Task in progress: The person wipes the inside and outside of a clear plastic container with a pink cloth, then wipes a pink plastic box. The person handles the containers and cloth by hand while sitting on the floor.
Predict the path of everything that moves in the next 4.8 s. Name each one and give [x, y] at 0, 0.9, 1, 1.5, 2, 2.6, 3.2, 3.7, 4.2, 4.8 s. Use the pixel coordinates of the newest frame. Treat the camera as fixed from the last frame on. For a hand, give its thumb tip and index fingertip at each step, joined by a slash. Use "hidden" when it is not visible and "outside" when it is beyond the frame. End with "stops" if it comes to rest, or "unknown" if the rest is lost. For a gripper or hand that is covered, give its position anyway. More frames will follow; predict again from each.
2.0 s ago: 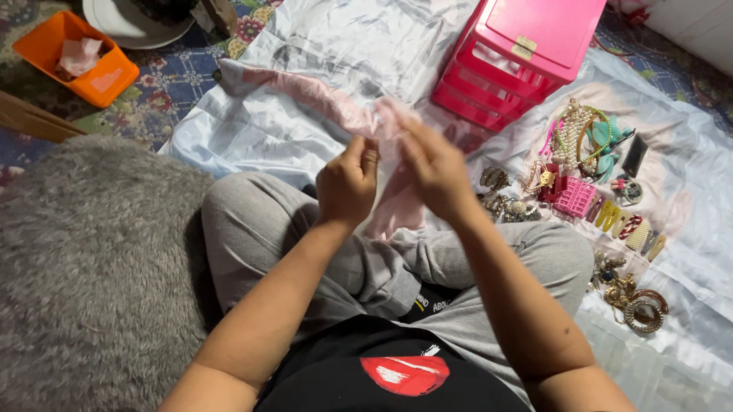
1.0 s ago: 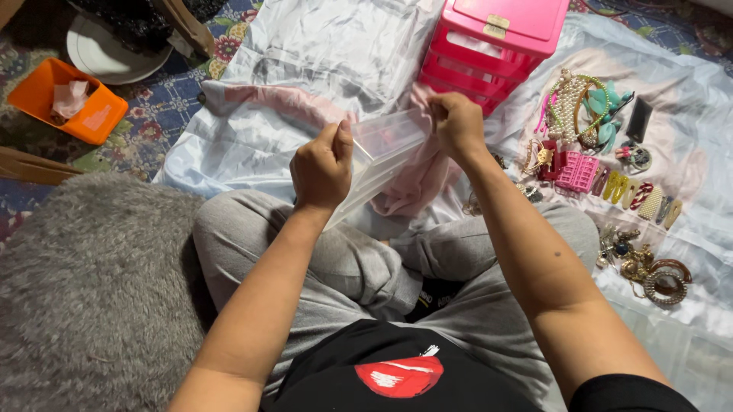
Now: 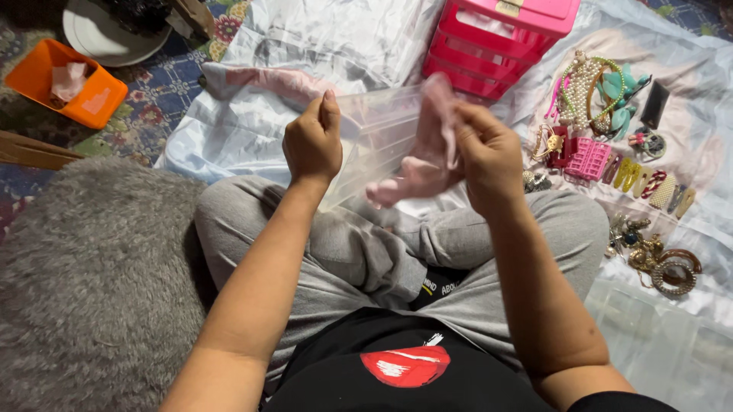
clear plastic drawer with pink handle: [378, 147] [376, 141] [376, 137] [370, 135] [368, 134] [357, 134] [385, 124] [344, 157] [331, 167] [339, 165]
light pink cloth: [426, 149] [377, 130] [378, 128] [411, 122] [403, 137] [390, 159] [474, 156] [418, 191] [344, 148] [315, 161]
left hand: [331, 93]/[334, 118] [322, 86]/[331, 106] [320, 86]/[328, 105] [318, 84]/[329, 103] [310, 82]/[323, 105] [293, 79]/[307, 96] [388, 116]/[359, 117] [291, 98]/[287, 97] [294, 104]/[306, 110] [287, 106]/[307, 111]
right hand: [458, 123]/[445, 109] [361, 167]/[359, 133] [361, 161]/[357, 130] [415, 130]/[422, 94] [384, 157]/[387, 116] [374, 178]/[374, 148] [501, 147]/[498, 130] [423, 180]/[411, 174] [325, 129]/[319, 125] [310, 149]/[305, 140]

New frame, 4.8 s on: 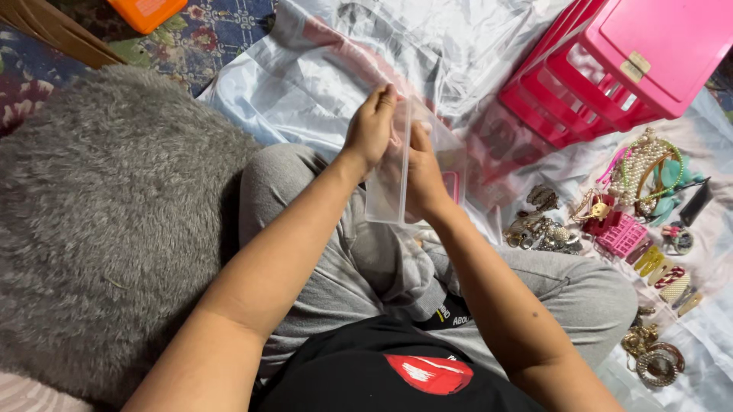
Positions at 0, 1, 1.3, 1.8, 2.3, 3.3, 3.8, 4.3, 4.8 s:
clear plastic drawer with pink handle: [415, 166] [418, 174] [419, 173] [417, 174] [421, 165] [425, 165] [422, 170] [421, 172] [426, 177]
light pink cloth: [395, 154] [440, 140] [448, 166] [452, 150] [421, 145] [410, 187] [429, 200] [444, 200] [462, 170]
left hand: [389, 88]/[403, 98] [419, 124]/[399, 106] [413, 117]/[394, 107] [412, 113]/[394, 107] [413, 110]/[399, 100] [413, 104]/[400, 99] [418, 106]/[407, 102] [424, 110]/[411, 107] [427, 114]/[416, 109]
right hand: [396, 140]/[393, 129] [435, 133]/[435, 113] [449, 150]/[450, 124] [461, 139]/[460, 130] [404, 162]/[393, 155] [414, 219]/[403, 215] [428, 214]/[430, 225] [436, 229]/[438, 215] [462, 166]/[482, 156]

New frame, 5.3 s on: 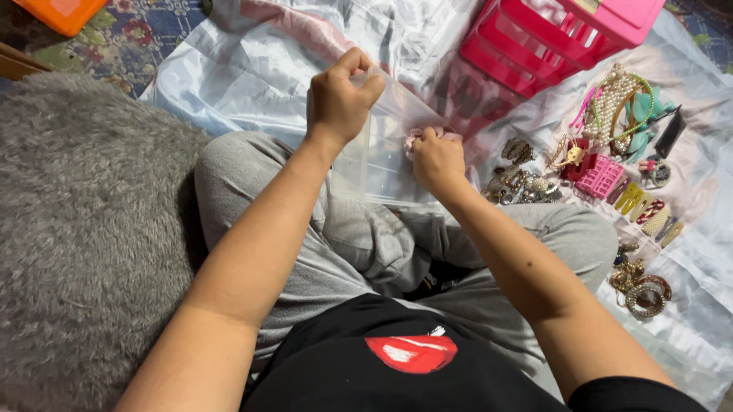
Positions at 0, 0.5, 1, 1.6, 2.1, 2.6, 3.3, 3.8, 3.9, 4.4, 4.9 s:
light pink cloth: [419, 142] [421, 153] [427, 142] [448, 136] [424, 157] [431, 179] [381, 139] [411, 132] [412, 132] [395, 177] [388, 195]
right hand: [414, 155]/[418, 152] [417, 147]/[426, 139] [429, 128]/[443, 123] [462, 118]/[480, 114] [429, 160]/[424, 145] [433, 199]/[427, 197] [369, 157]/[360, 129] [410, 149]/[414, 139] [412, 156]/[415, 144] [398, 182]/[402, 185] [392, 174]/[377, 173]

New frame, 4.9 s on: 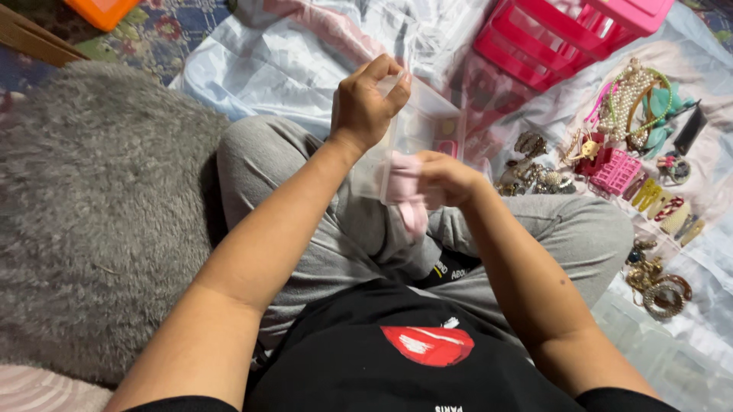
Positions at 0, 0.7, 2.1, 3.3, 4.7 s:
clear plastic drawer with pink handle: [409, 143] [409, 141] [412, 145] [423, 137] [414, 115]
light pink cloth: [407, 192] [411, 139] [446, 169] [427, 189] [500, 95]
left hand: [410, 76]/[396, 76] [393, 62]/[392, 76] [406, 65]/[393, 82] [400, 56]/[392, 71] [425, 60]/[401, 93]
right hand: [411, 172]/[396, 171] [406, 126]/[398, 120] [444, 176]/[449, 179] [399, 212]/[403, 192] [472, 110]/[460, 109]

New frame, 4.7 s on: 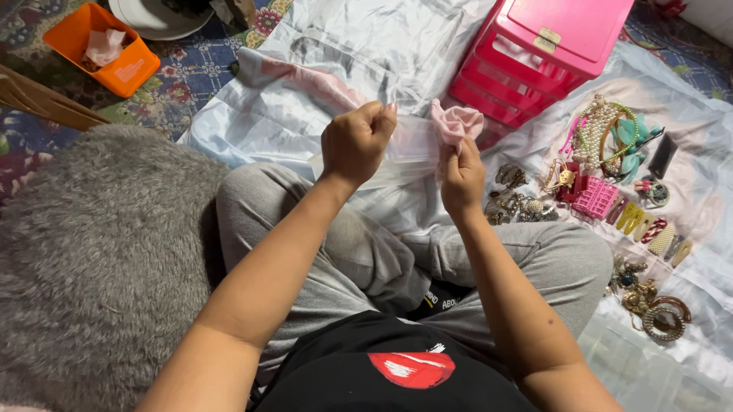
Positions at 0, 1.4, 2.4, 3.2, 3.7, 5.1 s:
clear plastic drawer with pink handle: [389, 151] [379, 132] [394, 119] [570, 201] [685, 347] outside
light pink cloth: [455, 128] [395, 124] [467, 127] [529, 251] stops
left hand: [393, 105]/[378, 133] [368, 96]/[370, 98] [300, 91]/[315, 122] [476, 187]/[439, 196] [667, 400]/[639, 347] [643, 321]/[670, 316]
right hand: [447, 144]/[437, 144] [366, 158]/[364, 127] [431, 159]/[429, 139] [661, 253]/[578, 220] [680, 378]/[645, 343] [695, 361]/outside

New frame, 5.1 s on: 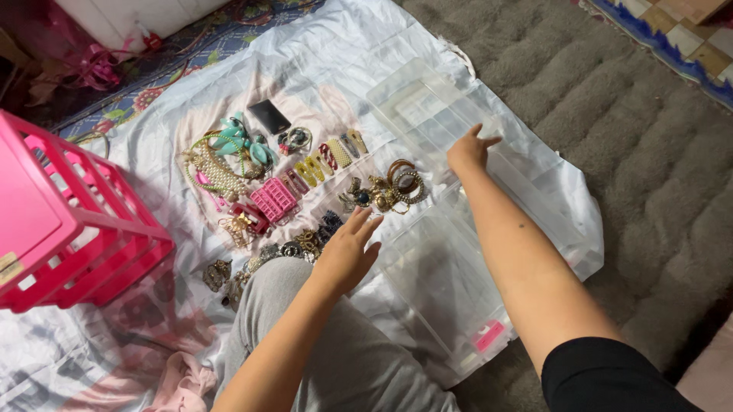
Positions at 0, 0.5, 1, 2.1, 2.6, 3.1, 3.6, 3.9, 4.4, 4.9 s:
clear plastic drawer with pink handle: [433, 117] [388, 118] stops
light pink cloth: [181, 383] [170, 411] outside outside outside outside outside outside outside outside
pink plastic drawer cabinet: [63, 217] [9, 208] [32, 236] outside outside outside outside outside outside outside
left hand: [377, 245]/[380, 217] [97, 213]/[99, 223] [18, 265]/[24, 256] outside outside outside outside outside outside outside
right hand: [462, 154]/[488, 120] [398, 116]/[408, 76] [209, 406]/[168, 408] outside outside outside outside outside outside outside

